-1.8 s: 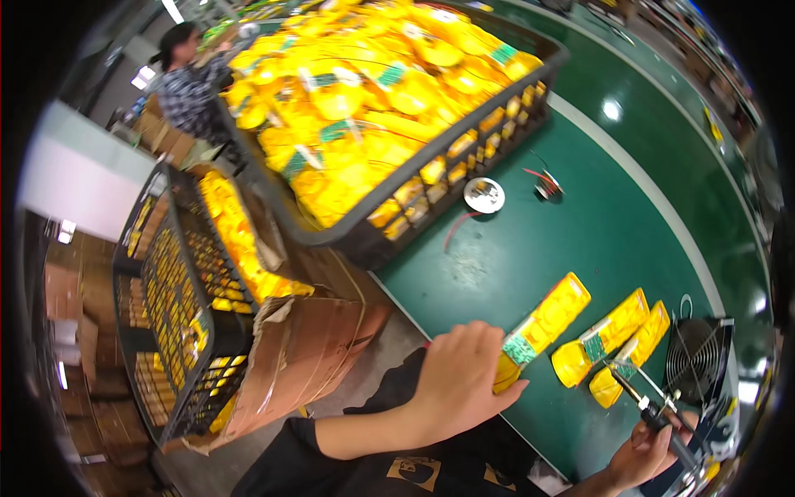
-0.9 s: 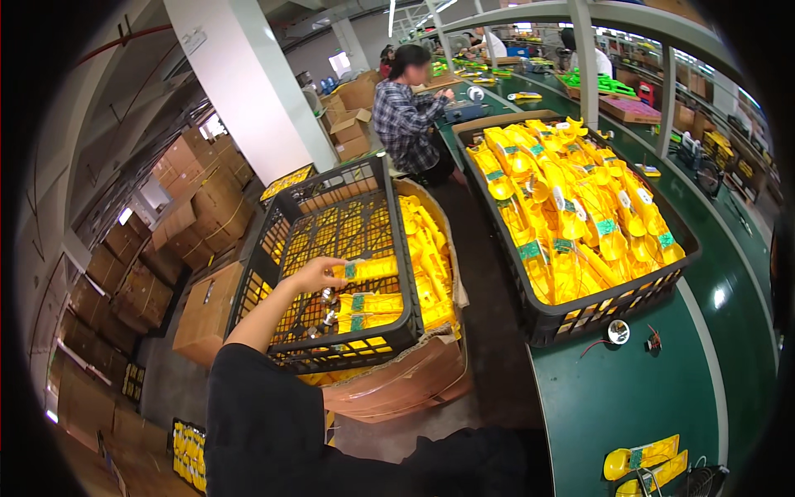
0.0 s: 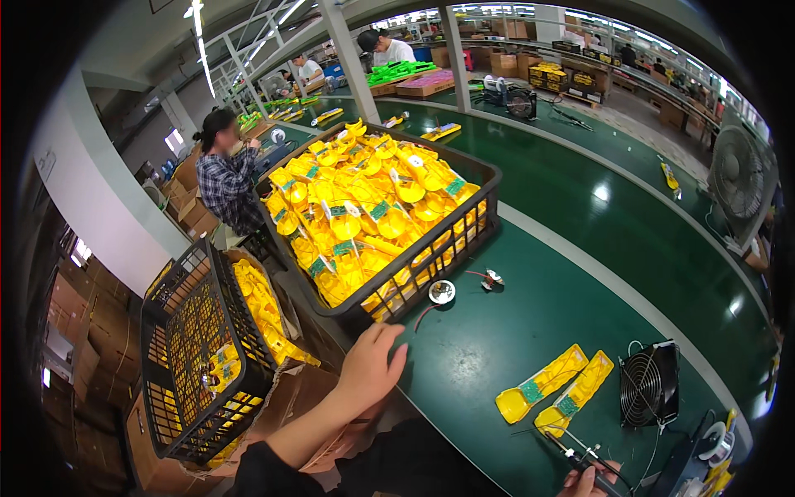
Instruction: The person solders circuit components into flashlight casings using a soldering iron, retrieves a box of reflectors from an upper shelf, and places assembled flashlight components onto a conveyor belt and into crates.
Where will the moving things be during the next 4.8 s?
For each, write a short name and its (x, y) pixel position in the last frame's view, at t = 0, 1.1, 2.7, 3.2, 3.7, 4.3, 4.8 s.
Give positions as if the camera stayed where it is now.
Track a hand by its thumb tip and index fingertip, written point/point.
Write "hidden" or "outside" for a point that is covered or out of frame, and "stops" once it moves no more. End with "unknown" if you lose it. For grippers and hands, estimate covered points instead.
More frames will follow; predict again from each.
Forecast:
soldering iron: (591, 473) (581, 484) (589, 433) (587, 433) (587, 433) (605, 434) (604, 439)
silver reflector with wires: (442, 293) (420, 337) (488, 407) (489, 406) (490, 405) (487, 404) hidden
left hand: (405, 348)/(400, 331) (379, 311)/(382, 310) (506, 412)/(503, 408) (507, 410)/(504, 408) (507, 410)/(504, 408) (506, 409)/(503, 404) (497, 429)/(504, 419)
right hand: (592, 467)/(600, 461) (578, 480)/(587, 476) (590, 428)/(600, 428) (587, 429)/(598, 429) (586, 428)/(597, 428) (614, 430)/(620, 433) (614, 436)/(619, 438)

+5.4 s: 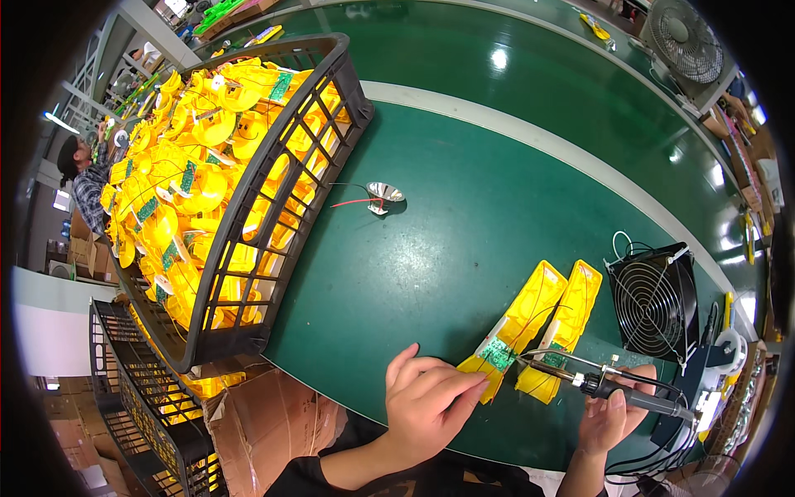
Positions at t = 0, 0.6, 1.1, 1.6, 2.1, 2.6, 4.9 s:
soldering iron: (607, 390) (591, 392) (602, 391) (613, 390) (588, 394) (588, 395) hidden
yellow flashlight casing: (514, 329) (514, 329) (514, 326) (514, 329) (514, 329) (514, 329) (169, 390)
right hand: (623, 389)/(626, 377) (597, 395)/(607, 379) unknown

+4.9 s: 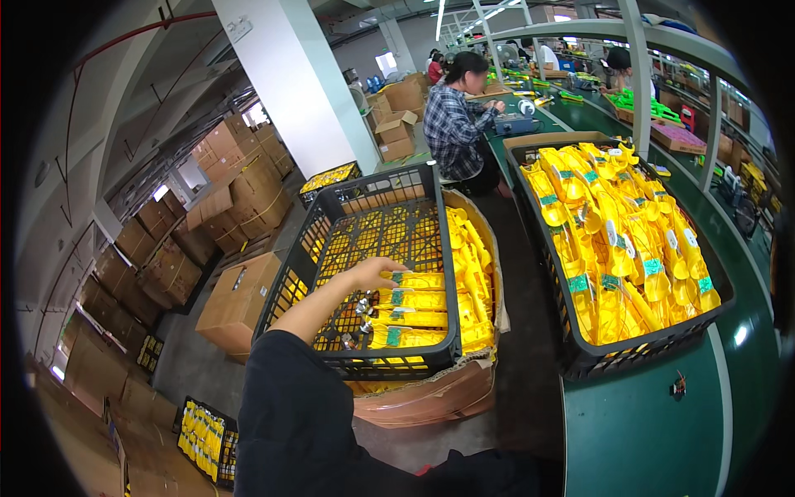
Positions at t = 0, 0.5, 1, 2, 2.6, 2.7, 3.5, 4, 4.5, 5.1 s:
silver reflector with wires: (678, 386) (678, 386) (678, 382) outside outside outside outside outside outside outside
left hand: (395, 286)/(405, 268) (473, 330)/(483, 315) (675, 367)/(671, 363) outside outside outside outside outside outside outside

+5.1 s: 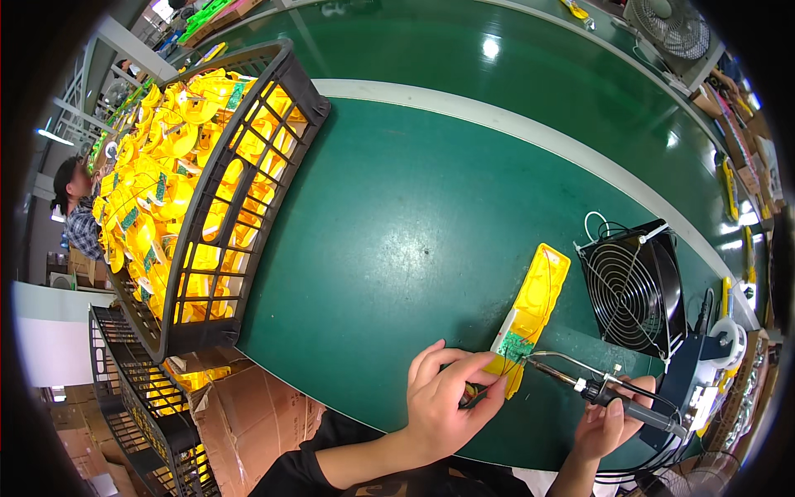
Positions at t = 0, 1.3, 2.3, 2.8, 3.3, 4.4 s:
yellow flashlight casing: (529, 318) (527, 320) (289, 377) (132, 383) (153, 378) hidden
silver reflector with wires: (471, 394) (471, 391) (190, 422) (152, 415) hidden hidden
left hand: (493, 379)/(489, 356) (492, 374)/(488, 353) (304, 448)/(287, 414) (146, 399)/(134, 392) (156, 387)/(146, 373) (169, 179)/(173, 177)

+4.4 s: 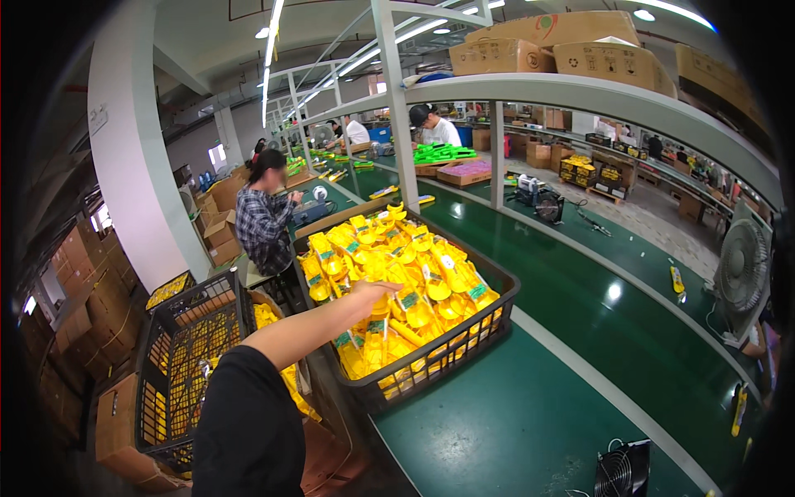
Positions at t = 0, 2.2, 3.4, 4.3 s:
shallow cardboard box of reflectors: (553, 30) (553, 30) (567, 30) outside
left hand: (400, 287)/(396, 284) (657, 337)/(657, 303) (610, 51)/(595, 24) outside

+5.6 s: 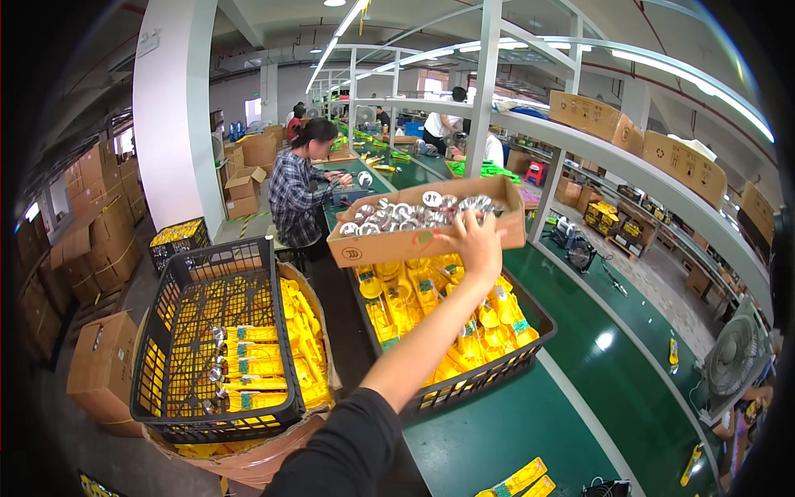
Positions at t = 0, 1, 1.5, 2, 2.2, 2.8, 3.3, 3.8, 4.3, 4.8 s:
shallow cardboard box of reflectors: (426, 224) (434, 243) stops
handful of silver reflectors: hidden (399, 249) (399, 249) (388, 250) (383, 250) (389, 235) (399, 194) (505, 420) (504, 405) (504, 405)
left hand: (502, 230)/(491, 223) (435, 265)/(425, 257) (412, 253)/(386, 219) (400, 254)/(388, 236) (393, 251)/(386, 236) (384, 244)/(389, 230) (400, 205)/(397, 192) (500, 426)/(509, 417) (480, 415)/(486, 399) (483, 441)/(486, 438)

